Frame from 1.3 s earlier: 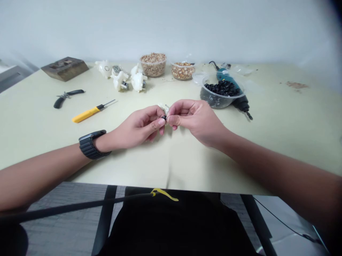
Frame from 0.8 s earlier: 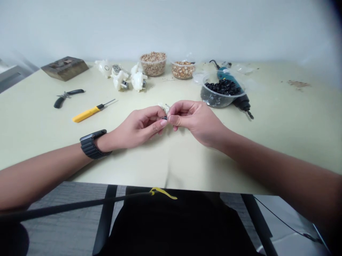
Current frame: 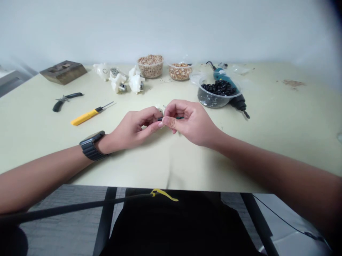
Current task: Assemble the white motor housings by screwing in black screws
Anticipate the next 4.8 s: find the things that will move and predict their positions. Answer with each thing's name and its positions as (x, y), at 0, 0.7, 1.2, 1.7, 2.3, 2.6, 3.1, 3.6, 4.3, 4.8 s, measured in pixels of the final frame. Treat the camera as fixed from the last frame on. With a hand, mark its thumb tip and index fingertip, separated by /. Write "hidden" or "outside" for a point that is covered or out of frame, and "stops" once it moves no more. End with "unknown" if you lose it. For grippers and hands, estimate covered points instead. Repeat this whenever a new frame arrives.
right hand: (155, 124)/(169, 122) (163, 117)/(171, 132) (161, 121)/(170, 132) (159, 114)/(175, 135) (157, 121)/(174, 138) (158, 125)/(172, 132) (160, 115)/(171, 133) (158, 118)/(171, 135) (157, 116)/(169, 137) (158, 117)/(172, 129)

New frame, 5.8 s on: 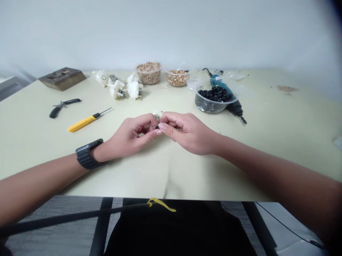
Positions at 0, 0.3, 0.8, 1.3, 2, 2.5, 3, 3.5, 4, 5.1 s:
green-handled screwdriver: hidden hidden hidden hidden hidden (172, 120) (179, 106) (175, 108) (175, 110) (176, 112)
small black grommet with screw: (158, 127) (157, 128) (157, 127) (158, 127) (159, 126) (157, 122) (150, 111) (147, 107) (148, 109) (149, 111)
left hand: (162, 134)/(154, 135) (162, 134)/(154, 135) (164, 137)/(154, 135) (164, 134)/(153, 134) (163, 134)/(157, 135) (160, 127)/(151, 134) (152, 113)/(144, 123) (149, 109)/(143, 119) (150, 111)/(143, 121) (151, 113)/(146, 122)
right hand: (156, 130)/(163, 133) (157, 130)/(164, 134) (156, 131)/(165, 134) (158, 127)/(167, 136) (159, 125)/(165, 133) (172, 123)/(181, 119) (174, 105)/(176, 109) (173, 113)/(173, 114) (173, 114)/(173, 114) (173, 118)/(176, 118)

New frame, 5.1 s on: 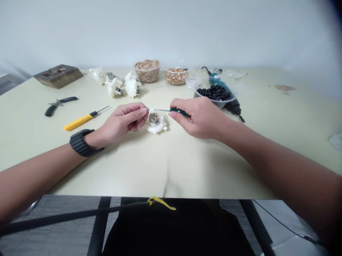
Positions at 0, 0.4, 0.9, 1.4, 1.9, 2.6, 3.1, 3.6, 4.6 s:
green-handled screwdriver: (174, 110) (174, 111) (180, 115) (181, 118) (182, 120) (182, 122) (182, 123) (183, 123) (185, 117)
small black grommet with screw: (147, 109) (146, 109) (151, 115) (153, 119) (154, 120) (154, 122) stops
left hand: (149, 111)/(144, 121) (149, 111)/(141, 123) (154, 118)/(144, 131) (156, 121)/(145, 134) (156, 124)/(146, 134) (158, 128)/(146, 135) (158, 130)/(147, 136) (157, 130)/(148, 135) (161, 131)/(150, 133)
right hand: (171, 116)/(175, 116) (169, 116)/(179, 118) (174, 119)/(181, 120) (174, 124)/(183, 121) (175, 125)/(184, 123) (175, 124)/(181, 129) (175, 125)/(180, 129) (175, 125)/(182, 127) (180, 119)/(180, 114)

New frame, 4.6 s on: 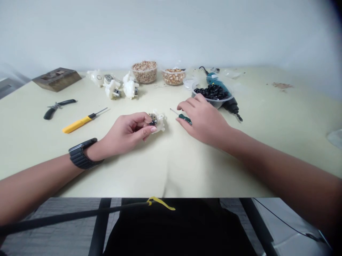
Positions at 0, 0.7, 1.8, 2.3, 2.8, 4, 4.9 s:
white motor housing: (157, 122) (157, 122) (150, 125) (147, 121) (148, 123) (153, 124) (148, 121)
green-handled screwdriver: (183, 117) hidden (165, 126) stops
small black grommet with screw: (153, 124) (160, 127) (169, 117) (174, 113) (166, 122) (165, 128) (160, 123)
left hand: (159, 131)/(148, 134) (157, 134)/(154, 128) (149, 139)/(160, 118) (149, 131)/(156, 111) (151, 133)/(158, 108) (157, 134)/(160, 113) (158, 128)/(158, 121)
right hand: (178, 118)/(178, 114) (162, 128)/(163, 125) (171, 117)/(175, 116) (175, 116)/(174, 112) (167, 125)/(168, 120) (165, 132)/(163, 129) (161, 135)/(159, 121)

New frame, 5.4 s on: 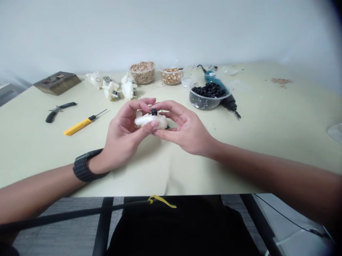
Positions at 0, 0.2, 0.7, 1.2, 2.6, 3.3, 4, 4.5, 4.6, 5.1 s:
white motor housing: (152, 121) (152, 120) (164, 116) (164, 118) (159, 118) (152, 116) (156, 127) (155, 136) (155, 136) (151, 144)
green-handled screwdriver: (167, 127) (167, 127) (167, 127) (167, 127) (167, 127) (168, 115) (179, 104) (175, 116) (175, 117) (175, 123)
small black grommet with screw: (154, 112) (153, 111) (153, 115) (149, 116) (145, 112) (140, 108) (145, 113) (145, 120) (144, 120) (143, 124)
left hand: (156, 124)/(156, 110) (157, 126)/(151, 112) (160, 128)/(150, 115) (159, 129)/(149, 115) (154, 118)/(145, 111) (148, 110)/(140, 107) (152, 119)/(147, 112) (148, 125)/(149, 118) (147, 125)/(149, 119) (145, 129)/(149, 125)
right hand: (153, 133)/(152, 112) (154, 133)/(152, 110) (165, 122)/(153, 111) (164, 123)/(152, 112) (157, 131)/(151, 103) (173, 116)/(171, 116) (176, 109)/(177, 111) (175, 119)/(169, 118) (175, 120)/(169, 119) (175, 124)/(169, 124)

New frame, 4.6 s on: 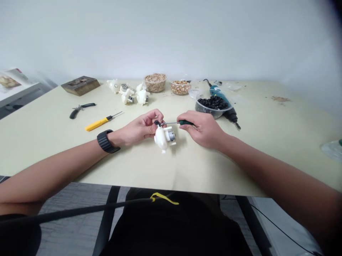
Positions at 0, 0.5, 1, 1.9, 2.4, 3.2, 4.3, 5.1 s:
white motor housing: (165, 137) (161, 143) (160, 144) (159, 147) (159, 144) (159, 147) (158, 146) (159, 141)
green-handled screwdriver: (183, 122) (182, 127) (184, 130) (184, 131) (182, 130) (183, 134) (182, 134) (176, 131)
small black grommet with screw: (157, 123) (156, 127) (156, 128) (156, 130) (155, 129) (156, 131) (155, 129) (155, 126)
left hand: (160, 127)/(160, 122) (158, 130)/(160, 128) (158, 132)/(160, 129) (159, 135)/(159, 132) (158, 133)/(158, 129) (159, 136)/(159, 132) (160, 135)/(159, 132) (161, 134)/(158, 128)
right hand: (182, 125)/(176, 124) (182, 129)/(177, 129) (179, 135)/(183, 131) (176, 133)/(184, 138) (175, 134)/(181, 136) (173, 136)/(182, 137) (173, 142)/(177, 135) (170, 133)/(174, 138)

